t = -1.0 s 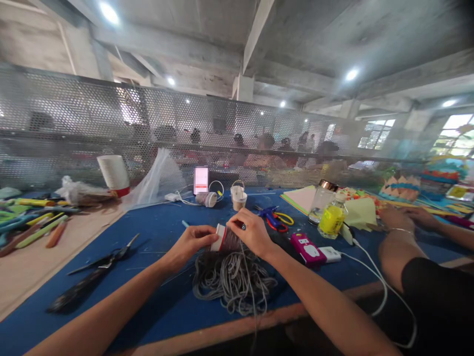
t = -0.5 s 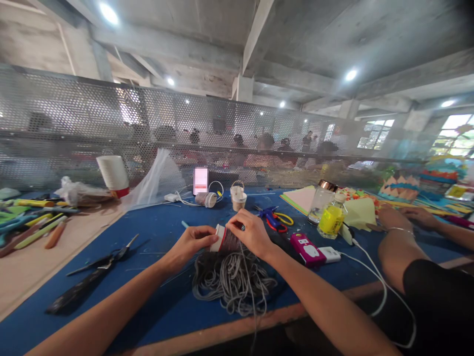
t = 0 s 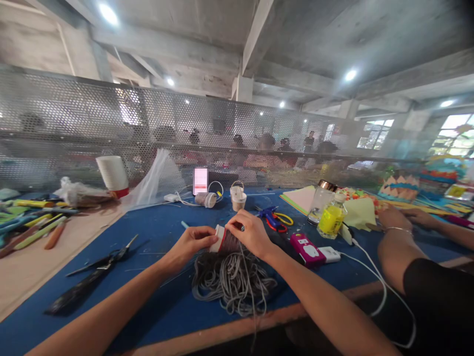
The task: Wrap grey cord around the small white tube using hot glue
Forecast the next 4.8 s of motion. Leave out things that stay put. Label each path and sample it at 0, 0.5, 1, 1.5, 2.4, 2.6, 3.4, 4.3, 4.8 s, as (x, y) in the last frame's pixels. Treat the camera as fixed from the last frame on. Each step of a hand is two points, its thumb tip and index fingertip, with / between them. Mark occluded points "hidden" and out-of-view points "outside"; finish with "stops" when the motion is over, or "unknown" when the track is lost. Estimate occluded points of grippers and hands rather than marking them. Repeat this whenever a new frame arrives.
small white tube wrapped in cord: (224, 239) (224, 240) (224, 241) (224, 242) (225, 237) (223, 233) (222, 230) stops
left hand: (218, 238)/(219, 242) (218, 238)/(220, 242) (219, 238)/(220, 243) (219, 238)/(220, 243) (217, 235)/(219, 239) (215, 232)/(217, 236) (213, 227)/(216, 233) (211, 225)/(217, 227) (211, 225)/(216, 228)
right hand: (228, 225)/(230, 228) (228, 226)/(230, 228) (228, 226)/(230, 229) (227, 227)/(229, 229) (233, 217)/(231, 219) (234, 217)/(234, 217) (227, 227)/(231, 212) (267, 218)/(273, 212) (273, 216)/(274, 211)

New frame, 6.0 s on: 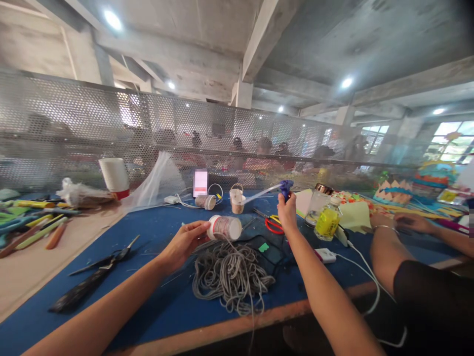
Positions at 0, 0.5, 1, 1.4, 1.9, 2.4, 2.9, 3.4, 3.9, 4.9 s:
small white tube wrapped in cord: (223, 228) (220, 227) (216, 225) stops
blue hot glue gun: (285, 189) (255, 198) (236, 218) (234, 221) (234, 223) (234, 223) (234, 223) (234, 223) (234, 223) (244, 207)
left hand: (211, 225)/(214, 229) (210, 224)/(213, 227) (207, 222)/(211, 223) (204, 221)/(210, 221) stops
right hand: (282, 194)/(285, 191) (251, 204)/(251, 206) (233, 227)/(236, 226) (233, 230)/(242, 230) (232, 233)/(240, 232) (232, 232)/(241, 231) (232, 232)/(241, 231) (232, 232)/(241, 232) (231, 234)/(240, 232) (240, 217)/(241, 220)

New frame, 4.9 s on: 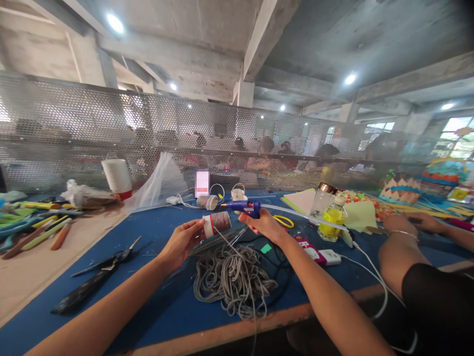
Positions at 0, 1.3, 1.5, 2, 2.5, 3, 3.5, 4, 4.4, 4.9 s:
small white tube wrapped in cord: (216, 223) (219, 225) (220, 225) (217, 220) (220, 231) (225, 238) (226, 239) stops
blue hot glue gun: (245, 208) (269, 213) stops
left hand: (206, 222)/(209, 223) (208, 223)/(211, 225) (209, 223)/(211, 225) (207, 222)/(210, 222) (214, 227)/(217, 229) (219, 233)/(222, 238) (219, 235)/(221, 241) (220, 237)/(221, 244) stops
right hand: (241, 217)/(242, 221) (273, 221)/(276, 215) (272, 222)/(275, 215) (227, 243)/(226, 243) (227, 230)/(227, 230) (228, 227)/(228, 227) (229, 225)/(230, 227) (230, 225)/(231, 227) stops

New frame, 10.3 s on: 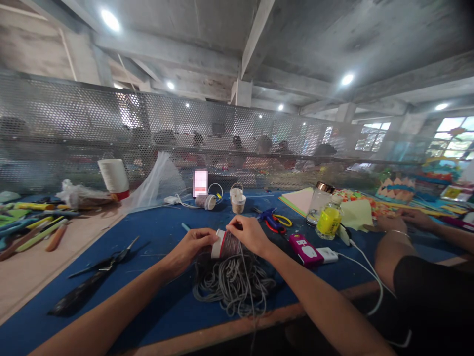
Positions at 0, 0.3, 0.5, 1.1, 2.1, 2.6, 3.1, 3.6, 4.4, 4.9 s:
small white tube wrapped in cord: (225, 244) (225, 242) (224, 242) (223, 236) (221, 222) (218, 217) (212, 214) (213, 217) stops
blue hot glue gun: (267, 215) (267, 215) (267, 215) (267, 215) (266, 215) (266, 215) (274, 197) (267, 190) (253, 193) (234, 213)
left hand: (220, 238)/(219, 244) (219, 237)/(218, 243) (219, 237)/(217, 243) (216, 231)/(217, 236) (213, 228)/(216, 230) (209, 225)/(212, 224) (205, 222)/(208, 219) (205, 221)/(208, 221) stops
right hand: (227, 226)/(229, 229) (228, 225)/(229, 227) (227, 225)/(228, 227) (230, 221)/(230, 223) (250, 210)/(250, 207) (269, 222)/(274, 215) (278, 205)/(280, 200) (260, 196)/(259, 197) (248, 202)/(246, 208) (230, 222)/(229, 225)

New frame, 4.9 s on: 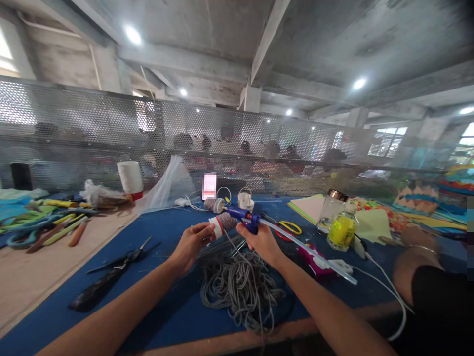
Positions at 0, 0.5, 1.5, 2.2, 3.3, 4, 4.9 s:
blue hot glue gun: (244, 218) (243, 226) (241, 232) (241, 231) (241, 232) (241, 233) (245, 223)
right hand: (239, 226)/(238, 230) (238, 236)/(243, 236) (236, 240)/(244, 240) (237, 240)/(245, 242) (237, 241)/(246, 242) (237, 241)/(246, 244) (239, 234)/(240, 235)

